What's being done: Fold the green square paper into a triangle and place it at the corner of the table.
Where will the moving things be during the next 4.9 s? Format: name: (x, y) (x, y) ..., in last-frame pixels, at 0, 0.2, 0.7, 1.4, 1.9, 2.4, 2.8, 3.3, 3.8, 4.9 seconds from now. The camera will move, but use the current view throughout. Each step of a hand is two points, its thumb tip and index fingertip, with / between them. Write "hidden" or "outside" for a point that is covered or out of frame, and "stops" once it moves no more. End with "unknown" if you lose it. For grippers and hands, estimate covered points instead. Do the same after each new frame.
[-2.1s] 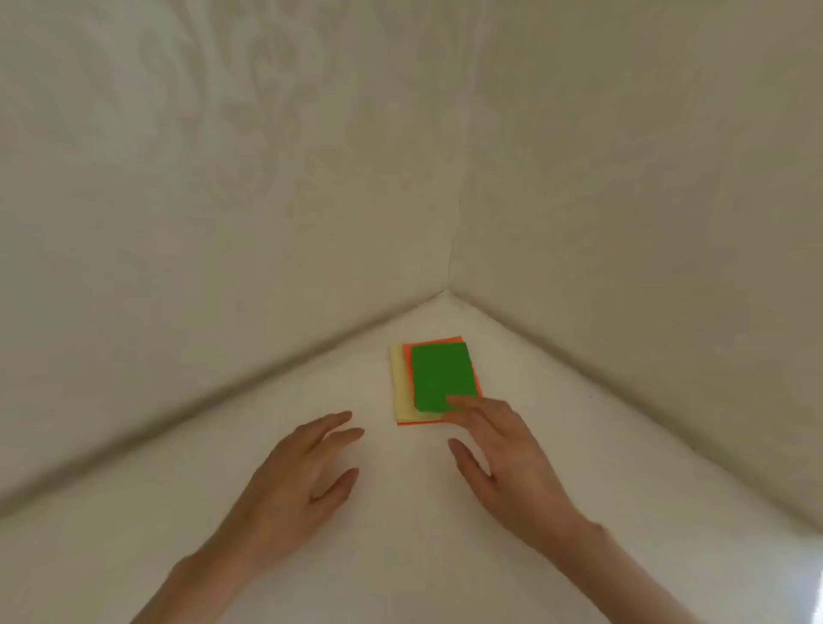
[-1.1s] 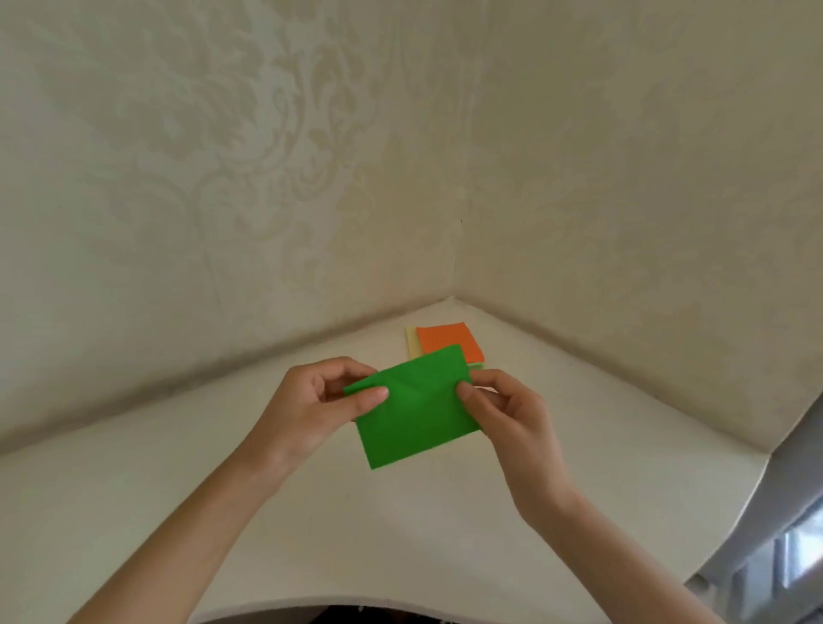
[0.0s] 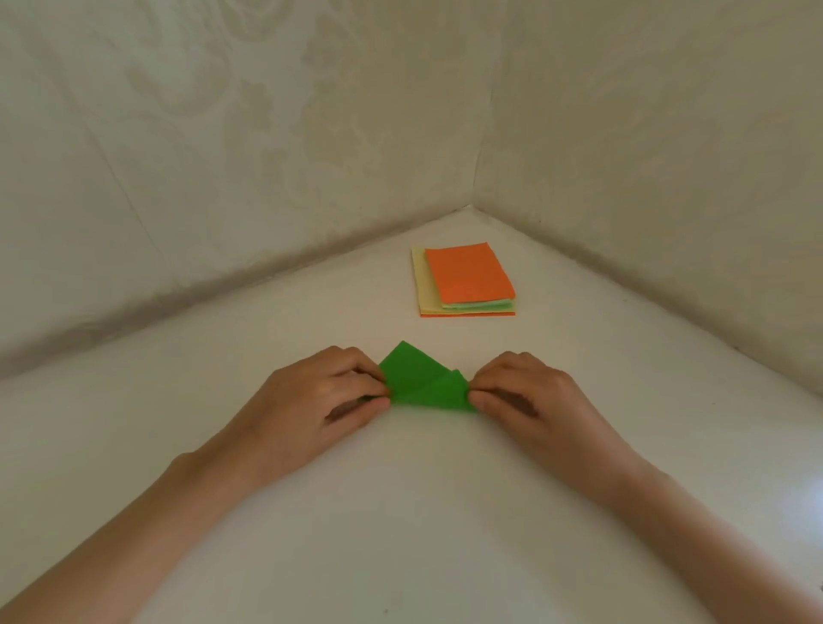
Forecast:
green paper sheet: (423, 381) (429, 372) (419, 382) (424, 354) (422, 357) (422, 358) (422, 361) (423, 379) (432, 376) (424, 401)
left hand: (388, 405)/(394, 399) (424, 389)/(401, 391) (444, 399)/(424, 330) (417, 347)/(408, 316) (420, 343)/(416, 315) (418, 342)/(420, 322) (418, 344)/(423, 324) (413, 367)/(423, 350) (425, 417)/(434, 403) (417, 376)/(415, 355)
right hand: (467, 392)/(461, 399) (459, 368)/(467, 389) (434, 377)/(446, 352) (461, 349)/(446, 338) (465, 346)/(447, 344) (477, 338)/(463, 327) (472, 337)/(464, 333) (460, 363)/(465, 374) (458, 362)/(466, 369) (416, 333)/(413, 338)

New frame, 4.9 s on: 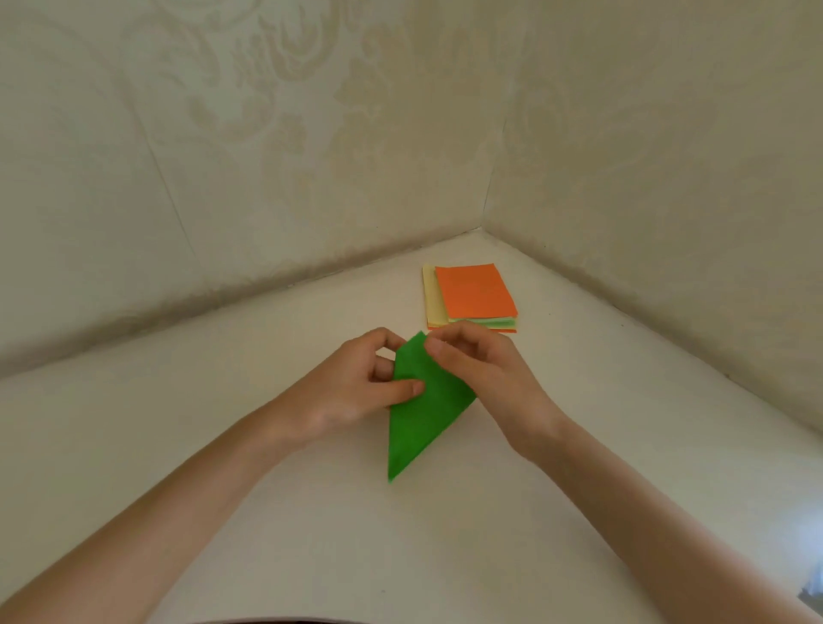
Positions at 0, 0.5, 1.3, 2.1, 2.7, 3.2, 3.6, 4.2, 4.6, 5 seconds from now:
green paper sheet: (427, 404) (404, 394) (395, 386) (440, 404) (445, 390) (443, 389) (434, 382) (427, 386) (433, 388) (446, 401)
left hand: (422, 382)/(421, 362) (406, 349)/(411, 347) (392, 332)/(396, 336) (406, 370)/(406, 371) (386, 361)/(404, 355) (399, 366)/(401, 351) (389, 355)/(394, 338) (408, 373)/(408, 329) (405, 367)/(411, 350) (408, 377)/(406, 360)
right hand: (423, 342)/(420, 347) (430, 347)/(421, 343) (414, 343)/(416, 334) (407, 370)/(412, 363) (429, 373)/(415, 360) (427, 341)/(420, 356) (439, 353)/(416, 353) (430, 348)/(418, 354) (453, 330)/(446, 371) (437, 341)/(429, 367)

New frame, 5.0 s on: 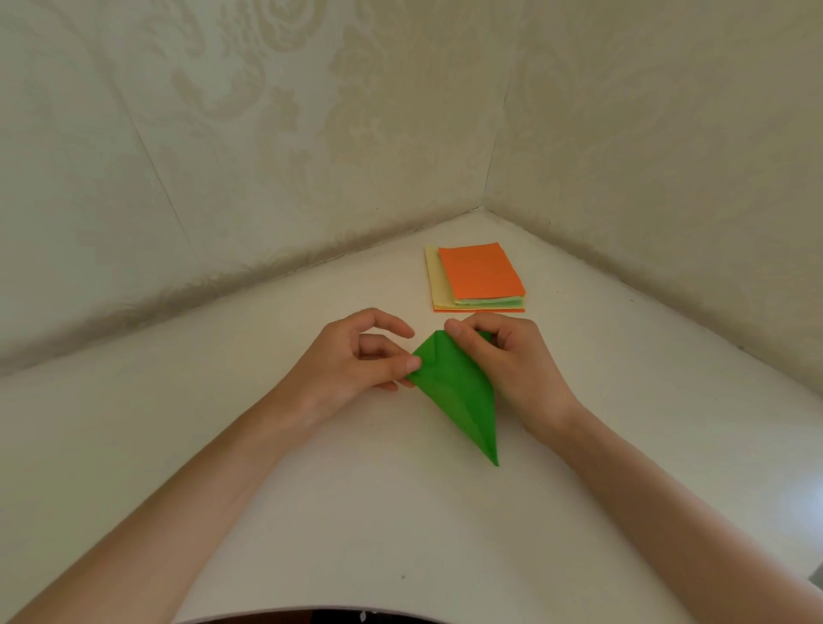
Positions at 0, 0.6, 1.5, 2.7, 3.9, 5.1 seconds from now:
green paper sheet: (458, 383) (455, 361) (450, 363) (454, 399) (440, 340) (433, 367)
left hand: (418, 360)/(414, 343) (397, 340)/(423, 341) (409, 350)/(416, 348) (417, 370)/(431, 371) (404, 357)/(424, 336) (405, 375)/(416, 373)
right hand: (446, 322)/(438, 349) (452, 348)/(435, 342) (442, 347)/(436, 350) (426, 355)/(430, 360) (449, 332)/(462, 323) (451, 350)/(443, 332)

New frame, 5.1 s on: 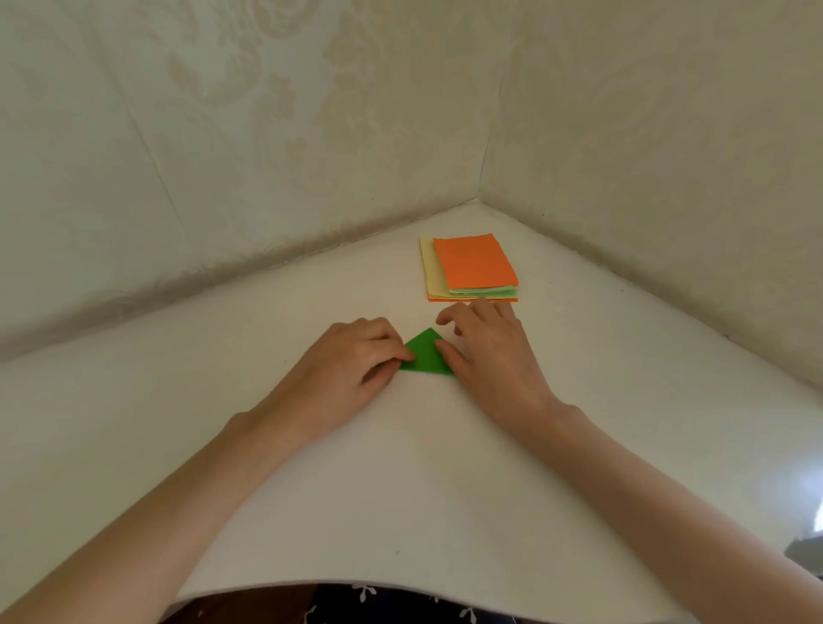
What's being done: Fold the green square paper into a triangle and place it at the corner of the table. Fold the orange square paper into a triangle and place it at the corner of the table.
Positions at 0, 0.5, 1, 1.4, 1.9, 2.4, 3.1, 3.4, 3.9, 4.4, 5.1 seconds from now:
green paper sheet: (427, 354) (432, 356) (421, 353) (419, 345) (428, 353) (472, 326) (627, 282) (636, 285) stops
orange paper sheet: (475, 262) (475, 262) (475, 262) (475, 262) (475, 262) (475, 262) (475, 262) (475, 262) (468, 262) (396, 331) (421, 381)
left hand: (400, 362)/(410, 361) (372, 383)/(401, 366) (336, 376)/(346, 366) (382, 404)/(393, 379) (381, 414)/(390, 382) (442, 337)/(445, 350) (459, 337)/(480, 341) (451, 336)/(476, 339) (403, 336)/(427, 324) (371, 312)/(375, 288) (423, 343)/(412, 305)
right hand: (445, 338)/(438, 321) (552, 374)/(483, 365) (477, 389)/(440, 372) (461, 366)/(401, 345) (418, 357)/(429, 322) (479, 328)/(484, 317) (645, 286)/(667, 289) (523, 293)/(522, 262) (497, 275)/(486, 283) (442, 343)/(428, 339) (433, 332)/(424, 336)

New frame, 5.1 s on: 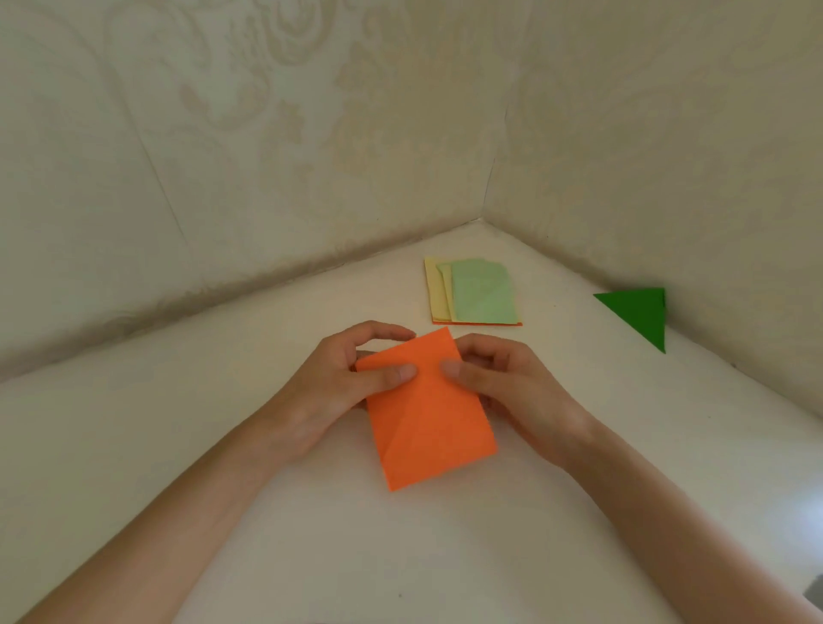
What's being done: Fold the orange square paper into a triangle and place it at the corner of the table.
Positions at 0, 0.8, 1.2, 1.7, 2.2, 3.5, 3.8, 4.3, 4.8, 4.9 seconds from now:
orange paper sheet: (426, 410) (424, 361) (411, 336) (421, 358) (408, 390) (423, 419) (440, 418) (423, 417) (413, 419) (412, 416)
left hand: (428, 373)/(418, 332) (396, 352)/(406, 352) (389, 357)/(413, 333) (411, 372)/(398, 336) (416, 361)/(416, 358) (421, 353)/(414, 331) (434, 398)/(436, 373) (420, 364)/(426, 367) (426, 360)/(431, 369) (423, 357)/(428, 364)
right hand: (439, 361)/(429, 364) (470, 364)/(453, 352) (451, 362)/(446, 358) (450, 355)/(467, 344) (436, 368)/(438, 360) (434, 390)/(435, 360) (431, 373)/(441, 324) (456, 336)/(446, 353) (449, 346)/(431, 365) (479, 313)/(438, 352)

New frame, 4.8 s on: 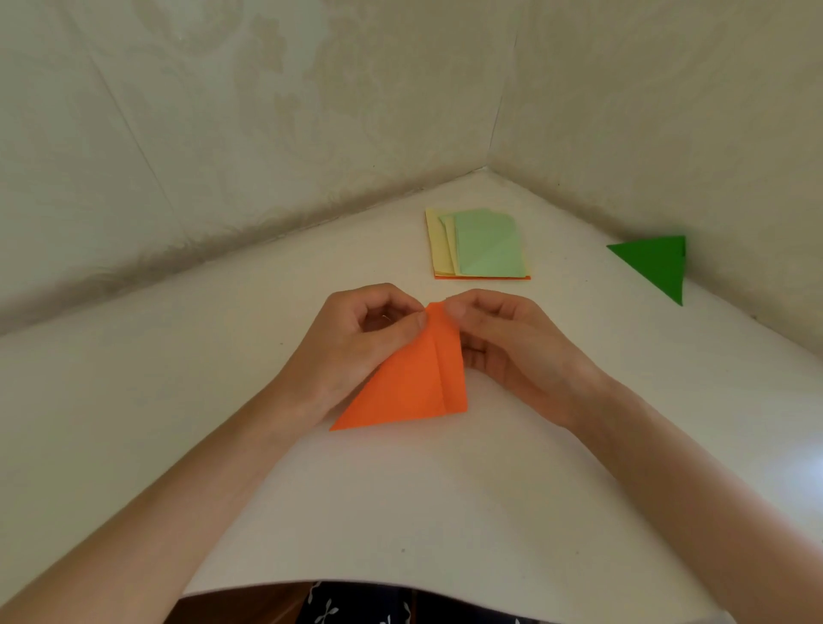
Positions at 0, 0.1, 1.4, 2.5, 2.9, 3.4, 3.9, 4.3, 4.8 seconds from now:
orange paper sheet: (414, 376) (413, 373) (409, 384) (466, 342) (475, 373) (456, 327) (445, 335) (457, 353) (426, 365)
left hand: (428, 314)/(433, 323) (424, 311)/(430, 318) (433, 312)/(435, 322) (401, 316)/(419, 311) (423, 338)/(422, 322) (407, 300)/(400, 270) (417, 323)/(408, 278) (435, 308)/(410, 339) (391, 314)/(400, 313)
right hand: (453, 297)/(433, 319) (485, 261)/(441, 306) (436, 334)/(437, 329) (477, 325)/(446, 329) (426, 332)/(433, 338) (471, 295)/(463, 296) (469, 285)/(450, 299) (463, 298)/(458, 319) (453, 313)/(444, 317)

